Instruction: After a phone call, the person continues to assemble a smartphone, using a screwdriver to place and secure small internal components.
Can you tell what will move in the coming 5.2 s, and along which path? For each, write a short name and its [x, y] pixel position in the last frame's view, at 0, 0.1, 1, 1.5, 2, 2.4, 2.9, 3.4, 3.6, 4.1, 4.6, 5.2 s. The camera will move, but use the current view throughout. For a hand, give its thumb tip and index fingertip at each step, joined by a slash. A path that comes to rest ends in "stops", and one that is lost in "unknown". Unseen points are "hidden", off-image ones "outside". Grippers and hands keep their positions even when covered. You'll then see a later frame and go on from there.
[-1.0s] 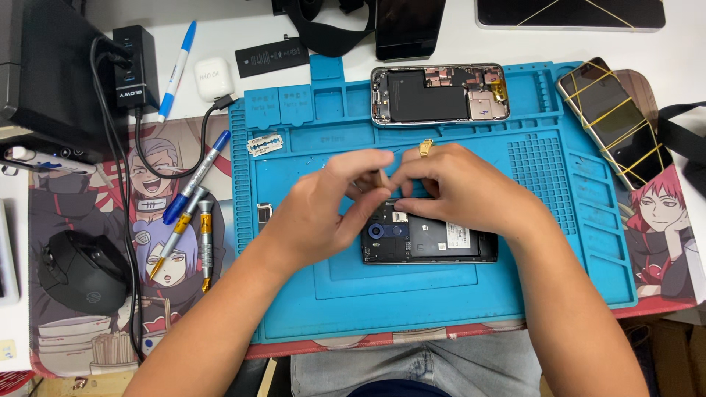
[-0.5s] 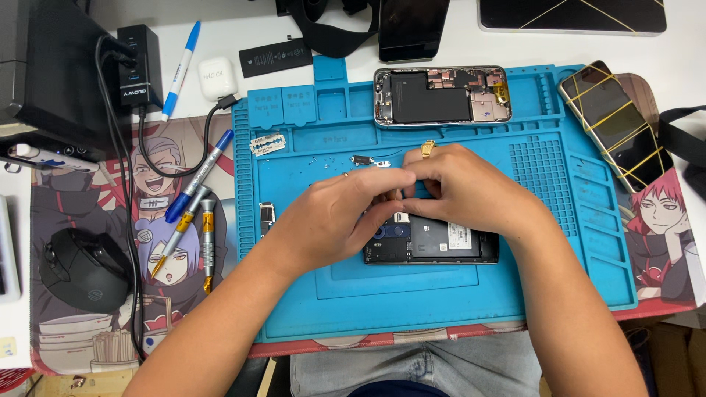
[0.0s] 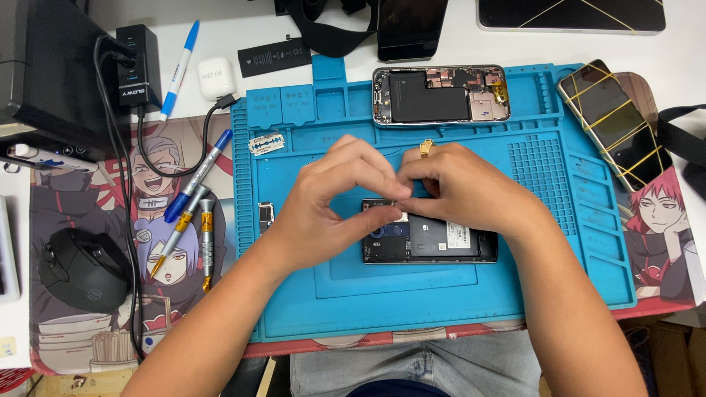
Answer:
gold precision screwdriver: hidden hidden hidden hidden hidden [385, 181] [319, 140] [320, 146] [324, 147] [334, 151] [337, 151] [347, 160]
left hand: [402, 208]/[400, 197] [397, 203]/[401, 195] [404, 217]/[403, 208] [400, 213]/[410, 208] [405, 220]/[415, 207] [383, 200]/[399, 153] [328, 154]/[332, 112] [334, 150]/[328, 107] [343, 143]/[316, 102] [354, 148]/[326, 109] [357, 154]/[329, 110] [365, 167]/[344, 124]
right hand: [397, 205]/[399, 206] [397, 204]/[399, 205] [399, 204]/[400, 207] [404, 204]/[406, 207] [406, 206]/[402, 203] [400, 204]/[402, 200] [397, 207]/[383, 196] [378, 198]/[371, 190] [368, 202]/[361, 184] [365, 205]/[368, 198] [365, 203]/[370, 201] [393, 209]/[380, 194]

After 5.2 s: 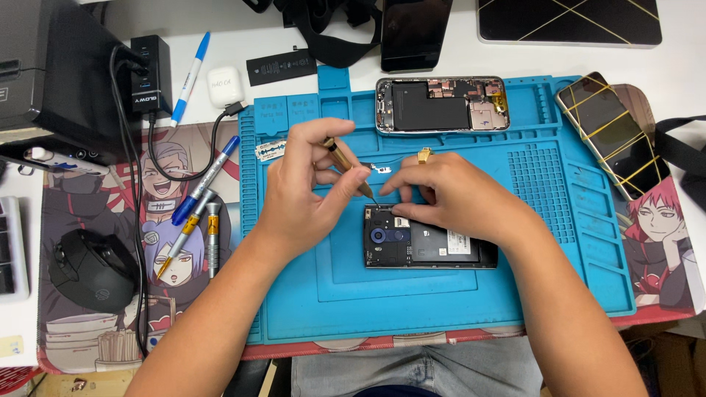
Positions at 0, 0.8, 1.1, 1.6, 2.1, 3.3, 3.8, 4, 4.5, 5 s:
gold precision screwdriver: [350, 168] hidden hidden hidden hidden hidden [357, 177] [363, 181] [356, 168] [348, 154]
left hand: [367, 174]/[347, 133] [422, 238]/[428, 215] [424, 239]/[434, 220] [429, 238]/[453, 227] [429, 239]/[453, 229] [397, 210]/[414, 175] [365, 172]/[361, 142] [367, 177]/[363, 150] [365, 171]/[369, 145] [354, 160]/[358, 117]
right hand: [393, 215]/[381, 200] [414, 206]/[390, 210] [415, 207]/[386, 209] [414, 203]/[411, 213] [416, 204]/[408, 211] [399, 210]/[397, 205] [396, 210]/[390, 200] [395, 211]/[391, 202] [439, 126]/[445, 170] [397, 213]/[403, 196]

